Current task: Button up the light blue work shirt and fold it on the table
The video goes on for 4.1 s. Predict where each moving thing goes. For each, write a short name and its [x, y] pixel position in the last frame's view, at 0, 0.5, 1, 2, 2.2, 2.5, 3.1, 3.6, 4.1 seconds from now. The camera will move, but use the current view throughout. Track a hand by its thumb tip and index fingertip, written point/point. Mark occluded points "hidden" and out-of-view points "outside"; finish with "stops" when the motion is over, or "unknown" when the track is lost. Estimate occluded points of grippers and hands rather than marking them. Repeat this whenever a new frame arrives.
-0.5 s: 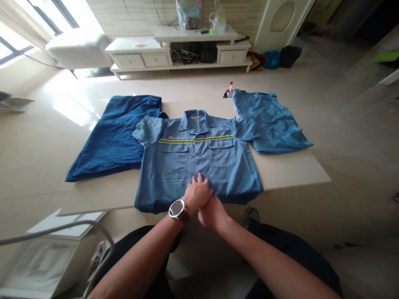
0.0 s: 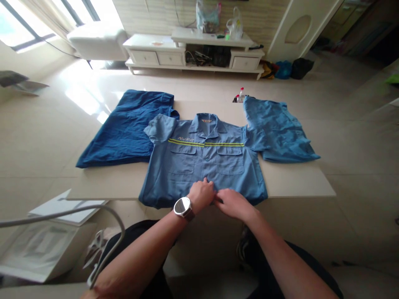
light blue work shirt with yellow stripe: [204, 162] [205, 164] [207, 166] [208, 169] stops
left hand: [214, 192]/[211, 190] [212, 190]/[211, 183] [212, 193]/[209, 192] [212, 194]/[212, 192] [214, 194]/[212, 194] [214, 193]/[213, 194] [203, 134]/[199, 124] stops
right hand: [215, 201]/[215, 203] [217, 196]/[215, 186] [218, 195]/[216, 188] [218, 196]/[216, 188] [218, 198]/[214, 186] [218, 198]/[214, 186] [220, 145]/[222, 136] [215, 139]/[216, 132] [216, 136]/[217, 130]

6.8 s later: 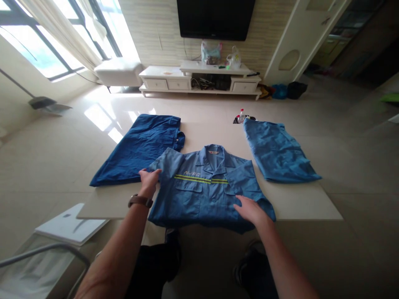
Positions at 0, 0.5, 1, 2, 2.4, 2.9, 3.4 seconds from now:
left hand: [160, 169]/[148, 167] [175, 172]/[175, 169] [185, 193]/[193, 191] [186, 204]/[201, 184] [189, 194]/[196, 191] [185, 201]/[198, 187] [193, 211]/[201, 184]

